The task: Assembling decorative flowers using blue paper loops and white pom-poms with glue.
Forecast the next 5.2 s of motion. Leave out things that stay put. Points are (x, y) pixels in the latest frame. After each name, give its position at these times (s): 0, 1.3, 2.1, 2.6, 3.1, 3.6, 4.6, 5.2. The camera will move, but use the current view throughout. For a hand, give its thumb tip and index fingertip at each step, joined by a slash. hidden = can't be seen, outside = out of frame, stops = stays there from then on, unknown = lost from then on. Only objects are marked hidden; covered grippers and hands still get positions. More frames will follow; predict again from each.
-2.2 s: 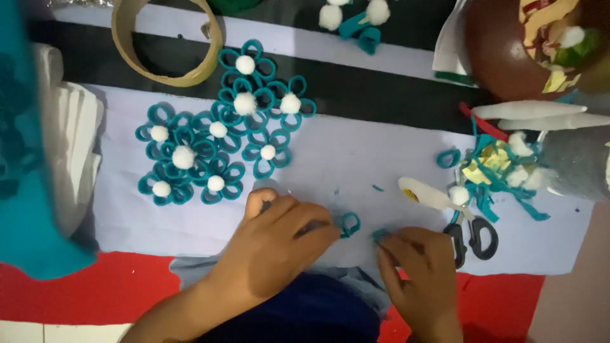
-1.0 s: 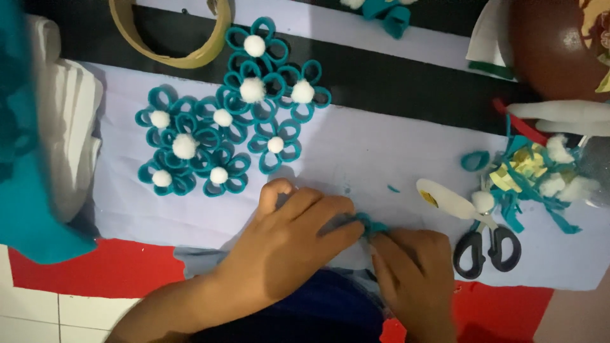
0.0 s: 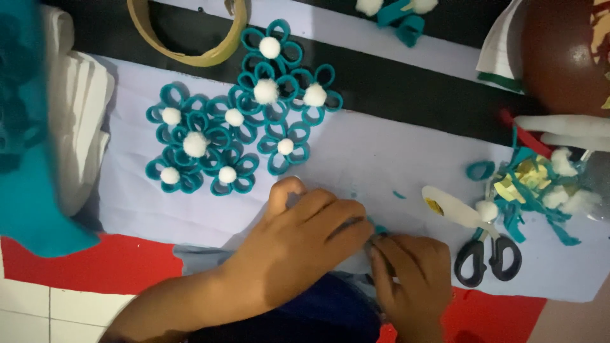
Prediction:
partly assembled teal loop flower: (370, 224) (368, 231) (360, 229) (362, 232) (361, 234) (356, 234) (355, 231) (354, 236)
teal petal loop: (380, 231) (377, 234) (375, 230) (373, 231) (372, 236) stops
left hand: (347, 239)/(365, 228) (343, 245)/(363, 232) (344, 247)/(359, 239) (344, 249)/(354, 240) (337, 253)/(349, 236) (329, 256)/(344, 228) (339, 247)/(325, 235) (342, 255)/(330, 234)
right hand: (370, 254)/(379, 245) (363, 258)/(381, 245) (368, 256)/(375, 245) (367, 259)/(372, 243) (369, 263)/(378, 251) (360, 255)/(369, 246) (359, 251)/(380, 232) (358, 256)/(387, 230)

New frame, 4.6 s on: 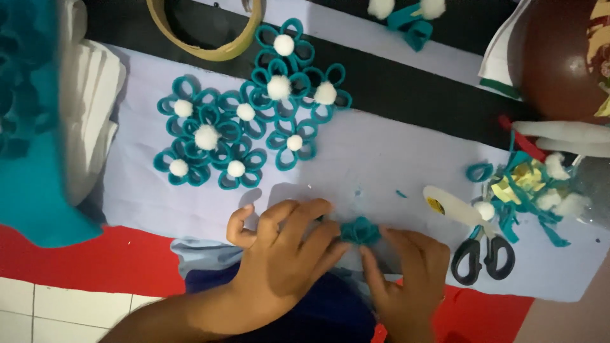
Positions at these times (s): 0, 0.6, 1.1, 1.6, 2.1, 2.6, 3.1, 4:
teal petal loop: (417, 34) (417, 34) (417, 34) (417, 34) (417, 34) (430, 27) (391, 267) (386, 290)
left hand: (346, 245)/(332, 233) (349, 253)/(337, 232) (326, 234)/(326, 220) (323, 247)/(328, 234) (327, 241)/(330, 227) (327, 247)/(331, 233) (318, 261)/(321, 246) (364, 306)/(365, 291)
right hand: (363, 251)/(384, 232) (362, 256)/(391, 231) (433, 311)/(433, 281) (422, 58)/(420, 7) outside (432, 49)/(436, 39) (398, 296)/(398, 261) (379, 312)/(383, 308)

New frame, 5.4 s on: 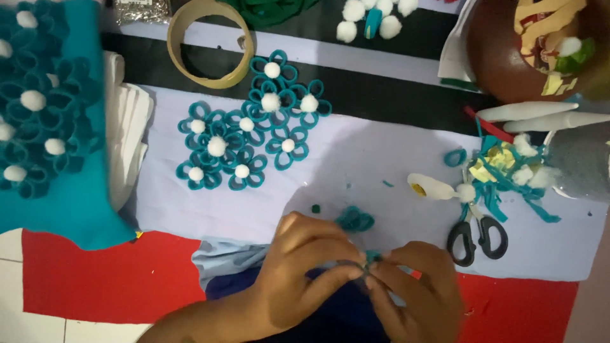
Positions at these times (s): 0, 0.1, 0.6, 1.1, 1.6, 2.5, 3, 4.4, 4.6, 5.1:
partly assembled teal loop flower: (355, 220) (355, 220) (355, 220) (355, 220) (365, 221) (355, 220) (356, 219) (363, 227) (355, 219) (353, 206)
teal petal loop: (371, 258) (370, 259) (369, 263) (369, 270) (381, 238) (367, 233) (363, 235) hidden (369, 231) (376, 231)
left hand: (359, 274)/(360, 260) (359, 275)/(361, 261) (359, 267)/(356, 262) (359, 268)/(357, 265) (348, 247)/(357, 223) (344, 250)/(346, 218) (347, 233)/(354, 214) (351, 243)/(356, 216) (339, 252)/(342, 223) (342, 234)/(341, 228)
right hand: (367, 282)/(376, 271) (367, 280)/(377, 271) (366, 282)/(376, 271) (373, 288)/(379, 280) (386, 264)/(383, 247) (363, 258)/(369, 241) (360, 254)/(372, 235) (362, 256)/(377, 222) (368, 258)/(376, 239) (373, 251)/(382, 239)

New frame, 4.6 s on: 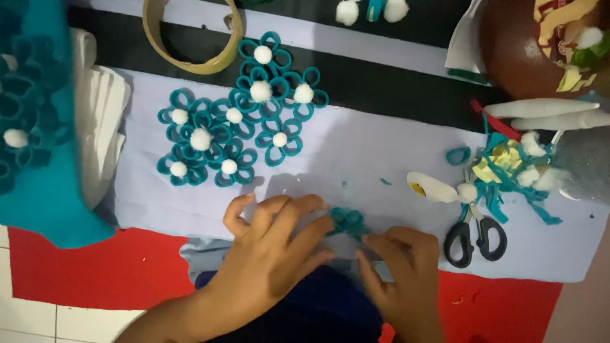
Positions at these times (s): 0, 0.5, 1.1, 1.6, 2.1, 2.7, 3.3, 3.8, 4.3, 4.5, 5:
partly assembled teal loop flower: (345, 221) (342, 207) (342, 194) (347, 195) (347, 192) (347, 199) (350, 217) (341, 207) (351, 214) (354, 218) (355, 220)
teal petal loop: (359, 232) (367, 234) (362, 220) (353, 209) (355, 212) (350, 217) stops
small white glue bottle with yellow label: (432, 188) (432, 188) (432, 188) (432, 188) (432, 188) (432, 188) (457, 241) (440, 246) (465, 250) (467, 250) (461, 250)
left hand: (328, 256)/(331, 225) (331, 236)/(330, 231) (332, 225)/(336, 218) (334, 223)/(339, 216) (332, 224)/(342, 213) (337, 228)/(339, 221) (329, 253)/(326, 246) (328, 243)/(327, 239) (336, 251)/(335, 247) (337, 256)/(339, 249) (338, 258)/(340, 251)
right hand: (357, 259)/(366, 239) (363, 252)/(372, 240) (363, 242)/(370, 229) (353, 234)/(359, 220) (354, 239)/(366, 219) (399, 199)/(447, 180) (452, 261)/(454, 230) (439, 258)/(440, 228) (494, 256)/(480, 227) (495, 255)/(478, 234) (492, 254)/(474, 234)

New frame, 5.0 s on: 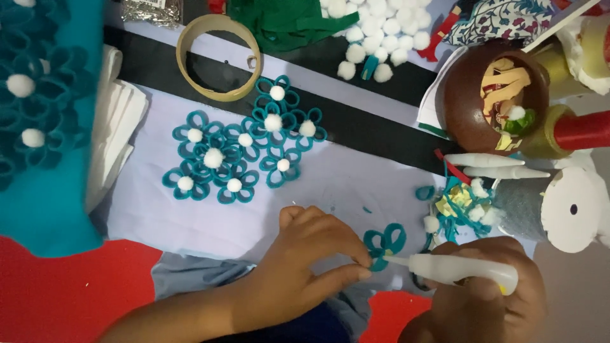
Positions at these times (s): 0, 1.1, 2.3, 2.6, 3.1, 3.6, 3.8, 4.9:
partly assembled teal loop flower: (383, 245) (385, 248) (385, 249) (384, 253) (332, 219) (330, 224) (332, 228) (344, 231)
small white glue bottle with yellow label: (460, 272) (461, 278) (467, 281) (456, 288) (420, 276) (410, 280) (409, 260) (415, 219)
left hand: (368, 278)/(366, 273) (370, 281)/(368, 276) (371, 288)/(365, 281) (370, 291)/(364, 283) (324, 252)/(328, 244) (323, 255)/(326, 246) (325, 260)/(327, 252) (333, 261)/(338, 253)
right hand: (488, 273)/(469, 259) (491, 282)/(475, 261) (490, 281)/(470, 271) (468, 277)/(462, 276) (432, 271)/(410, 261) (422, 272)/(399, 267) (427, 259)/(398, 248) (400, 228)/(417, 216)

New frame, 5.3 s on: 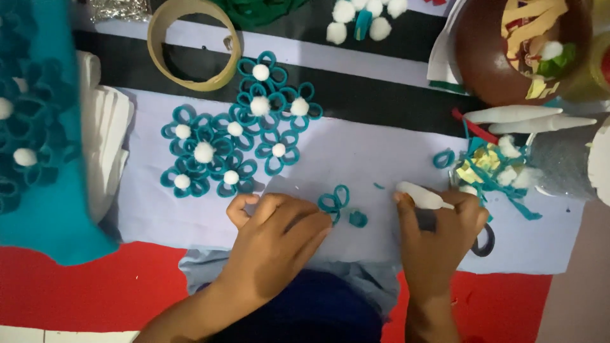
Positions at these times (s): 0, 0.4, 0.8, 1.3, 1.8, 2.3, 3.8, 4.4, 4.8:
teal petal loop: (357, 219) (357, 219) (353, 220) (338, 212) (334, 208) (335, 209) (333, 208) (327, 205) (327, 205)
left hand: (326, 231)/(330, 222) (324, 234)/(330, 225) (319, 228)/(329, 221) (314, 228)/(329, 214) (316, 225)/(329, 213) (316, 226)/(329, 213) (320, 224)/(320, 215) (312, 221)/(324, 208) (311, 220)/(325, 210)
right hand: (395, 195)/(420, 190) (404, 262)/(401, 259) (351, 236)/(365, 220) (347, 236)/(352, 224) (346, 232)/(349, 220) (347, 232)/(349, 221) (344, 233)/(354, 214) (342, 227)/(343, 214) (344, 226)/(344, 213)

